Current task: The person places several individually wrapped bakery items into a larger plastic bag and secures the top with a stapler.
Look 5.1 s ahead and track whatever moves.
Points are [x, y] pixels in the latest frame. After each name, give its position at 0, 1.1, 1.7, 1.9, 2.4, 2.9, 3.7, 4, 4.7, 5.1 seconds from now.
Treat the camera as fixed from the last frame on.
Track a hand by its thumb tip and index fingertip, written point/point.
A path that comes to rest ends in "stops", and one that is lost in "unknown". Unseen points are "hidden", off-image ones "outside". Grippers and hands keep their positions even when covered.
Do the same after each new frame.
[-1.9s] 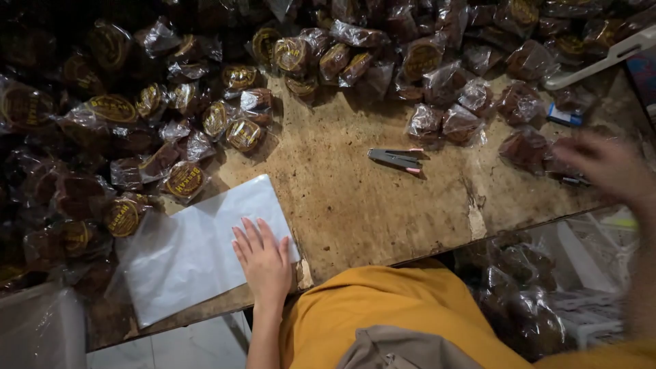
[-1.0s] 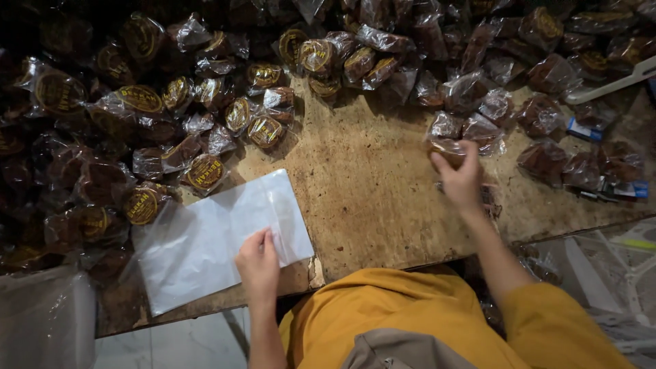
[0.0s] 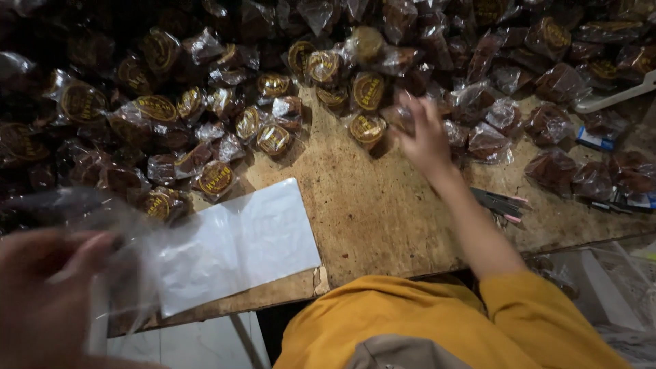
clear plastic bag: [118, 256] [338, 178] [332, 188] [326, 186] [333, 190] [321, 192] [333, 198] [323, 191] [325, 189] [324, 184]
wrapped brown cake with gold label: [402, 116] [353, 194] [338, 206] [319, 193] [317, 191] [298, 187] [308, 193] [304, 192] stops
wrapped brown cake with gold label: [366, 129] [366, 129] [366, 129] [366, 129] [366, 129] [364, 128] [450, 153] [420, 164] [369, 201] [337, 178]
left hand: [112, 233]/[88, 235] [368, 231]/[388, 213] [351, 228]/[321, 177] [322, 184]/[314, 181] [305, 171]/[296, 148] [331, 180]/[309, 153] [370, 233]/[331, 184] [352, 221]/[341, 177] [355, 200]/[359, 177] [362, 195]/[352, 164]
right hand: [392, 128]/[402, 94] [356, 199]/[353, 188] [343, 227]/[338, 203] [330, 217]/[332, 194] [323, 209]/[326, 181] [351, 130]/[382, 111] [446, 145]/[465, 145] [405, 178]/[415, 154] [371, 205]/[356, 183] [338, 193]/[344, 164]

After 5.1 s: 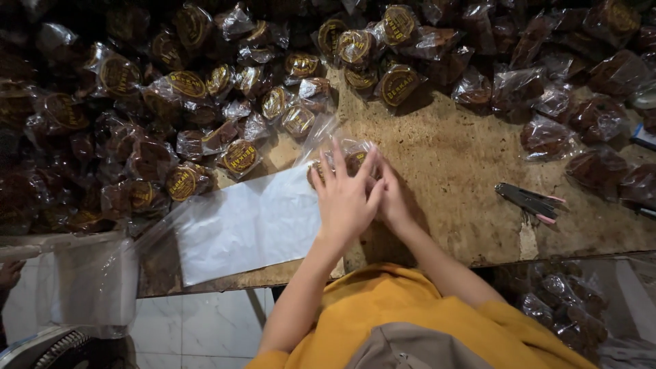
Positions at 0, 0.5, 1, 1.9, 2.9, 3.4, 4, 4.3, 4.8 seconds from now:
clear plastic bag: [346, 169] [344, 150] [354, 167] [348, 154] [336, 153] [345, 155] [354, 166] [352, 165] [339, 164]
wrapped brown cake with gold label: [323, 174] [316, 156] [326, 170] hidden hidden hidden [317, 161] [314, 171] [314, 171]
wrapped brown cake with gold label: [360, 164] [360, 149] [362, 160] [344, 139] [325, 136] [325, 135] [334, 138] [325, 137] [325, 137]
wrapped brown cake with gold label: [399, 85] [399, 85] [399, 85] [399, 85] [399, 85] [402, 87] [529, 77] [492, 111] [401, 187]
left hand: [385, 182]/[376, 150] [355, 151]/[344, 127] [382, 188]/[378, 155] [359, 152]/[363, 129] [315, 154]/[303, 137] [346, 144]/[323, 108] [380, 173]/[356, 125] [387, 185]/[397, 179] [372, 184]/[376, 162]
right hand: [361, 179]/[369, 150] [359, 161]/[373, 140] [371, 187]/[381, 173] [366, 168]/[355, 158] [355, 163]/[349, 148] [404, 100]/[393, 96] [491, 87]/[515, 80] [473, 131]/[501, 111] [402, 172]/[387, 158]

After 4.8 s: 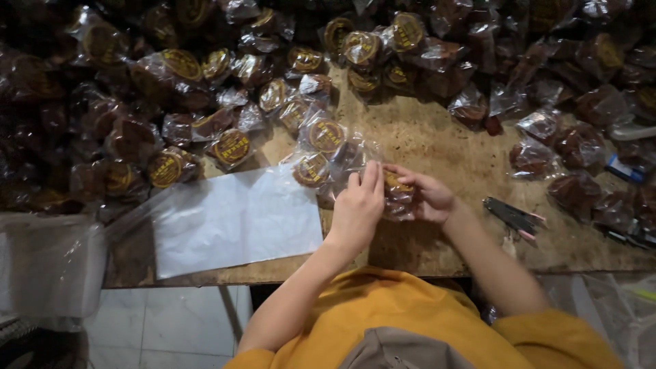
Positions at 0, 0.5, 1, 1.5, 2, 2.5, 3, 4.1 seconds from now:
clear plastic bag: [338, 164] [347, 170] [375, 188] [382, 179] [388, 179] [377, 184] [373, 181] [369, 174]
wrapped brown cake with gold label: [311, 168] [315, 157] [326, 139] hidden hidden hidden hidden hidden
wrapped brown cake with gold label: [325, 135] [343, 138] [363, 127] [354, 124] [354, 120] [350, 138] [351, 134] [342, 132]
wrapped brown cake with gold label: [398, 193] [352, 182] [355, 159] [366, 155] [366, 154] [359, 171] [354, 167] [368, 163]
left hand: [370, 187]/[376, 165] [390, 217]/[394, 203] [425, 294]/[426, 281] [358, 139]/[366, 121] [356, 140]/[367, 123] [328, 149]/[329, 132] [342, 151]/[353, 128] [367, 170]/[374, 143]
right hand: [398, 178]/[382, 163] [364, 185]/[366, 156] [361, 170]/[373, 151] [370, 170]/[364, 136] [373, 164]/[363, 141] [359, 184]/[363, 178] [356, 178]/[362, 154] [363, 189]/[375, 148]

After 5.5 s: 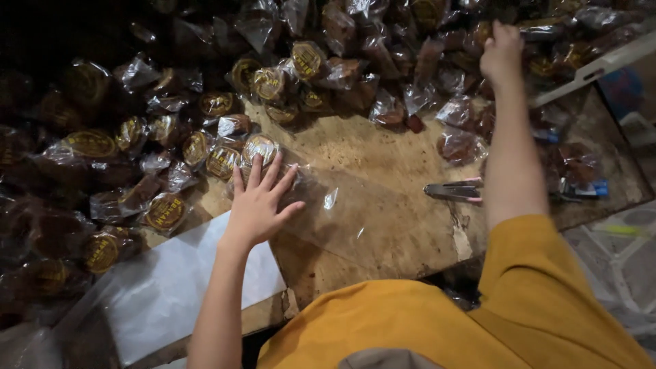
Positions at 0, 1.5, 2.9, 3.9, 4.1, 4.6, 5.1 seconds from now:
clear plastic bag: [318, 205] [304, 197] [297, 206] [299, 193] stops
wrapped brown cake with gold label: [249, 179] [236, 194] stops
wrapped brown cake with gold label: [289, 179] [280, 182] [280, 189] [278, 180] [273, 184] stops
wrapped brown cake with gold label: [484, 38] [364, 125] [316, 211] [299, 180] [292, 180] [294, 193] [294, 193]
wrapped brown cake with gold label: hidden hidden hidden hidden hidden [340, 78] [352, 95]
left hand: [303, 203]/[297, 165] [367, 240]/[369, 239] [347, 224]/[325, 187] [355, 225]/[324, 179] [369, 218]/[325, 175] [383, 240]/[381, 238] [349, 221]/[358, 220]
right hand: [492, 38]/[498, 20] [358, 142]/[368, 113] [342, 218]/[352, 189] [366, 233]/[340, 223] [360, 135]/[353, 128] [322, 102]/[319, 63] [358, 110]/[352, 84]

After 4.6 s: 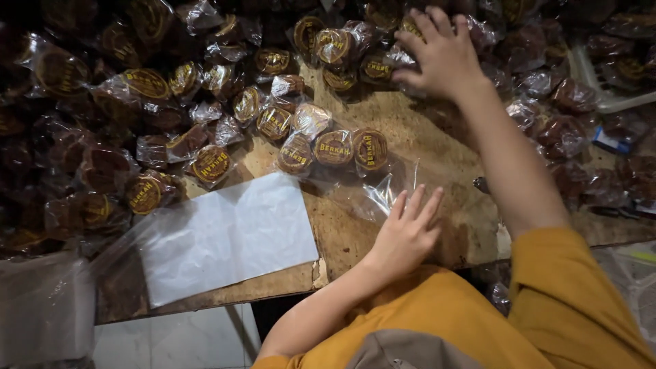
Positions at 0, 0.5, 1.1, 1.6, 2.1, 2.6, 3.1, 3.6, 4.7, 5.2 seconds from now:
clear plastic bag: [354, 166] [359, 163] [353, 168] [355, 172] [351, 180] [355, 177] [349, 174] [347, 175] [345, 169] [343, 169]
wrapped brown cake with gold label: [294, 156] [294, 156] [294, 156] [294, 156] [294, 156] [294, 156] [294, 156] [294, 156] [294, 156] [294, 185]
wrapped brown cake with gold label: [312, 121] [312, 121] [312, 121] [312, 121] [312, 121] [312, 121] [312, 121] [312, 121] [312, 121] [300, 136]
wrapped brown cake with gold label: [370, 150] [370, 150] [370, 150] [370, 150] [370, 150] [370, 150] [370, 150] [370, 150] [370, 150] [354, 160]
wrapped brown cake with gold label: [415, 53] [431, 73] [483, 220] [398, 201] [371, 206] [359, 203] [345, 190] [330, 186] [333, 178] [349, 181]
left hand: [435, 227]/[431, 225] [407, 202]/[418, 203] [407, 200]/[419, 184] [414, 243]/[424, 228] [419, 276]/[407, 273] [412, 264]/[369, 202] [409, 255]/[366, 199] [395, 241]/[374, 209] [348, 221]/[345, 186] [383, 237]/[371, 191]
right hand: [392, 77]/[395, 34] [431, 90]/[436, 59] [451, 206]/[443, 194] [399, 213]/[410, 179] [378, 215]/[393, 210] [383, 225]/[386, 226] [384, 220]/[384, 213] [360, 224]/[370, 214] [361, 205]/[353, 197] [410, 199]/[390, 171]

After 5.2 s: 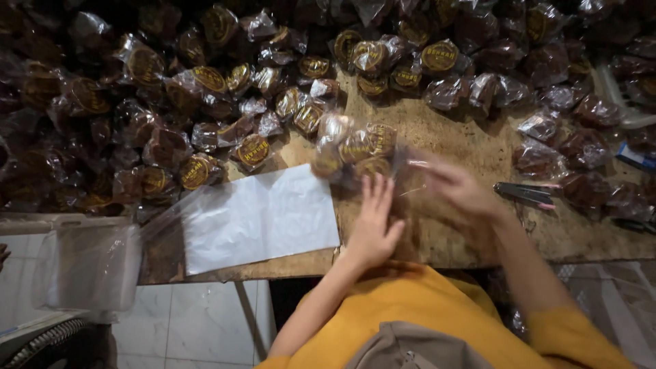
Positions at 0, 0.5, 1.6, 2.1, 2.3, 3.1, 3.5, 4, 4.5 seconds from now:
clear plastic bag: [369, 159] [406, 179] [380, 157] [388, 143] [397, 162] [406, 162] [412, 167] [415, 185] [417, 189]
left hand: [401, 225]/[392, 181] [380, 202]/[372, 168] [368, 121]/[351, 95] [374, 134]/[352, 113] [385, 160]/[393, 157] [395, 158]/[397, 152] [398, 168]/[404, 147] [407, 198]/[403, 195] [399, 199]/[402, 194]
right hand: [428, 189]/[411, 162] [468, 194]/[475, 187] [388, 163]/[395, 164] [392, 161]/[402, 157] [400, 164]/[407, 165] [417, 163]/[417, 160] [426, 170]/[419, 162] [417, 201]/[420, 195] [421, 200]/[426, 185]

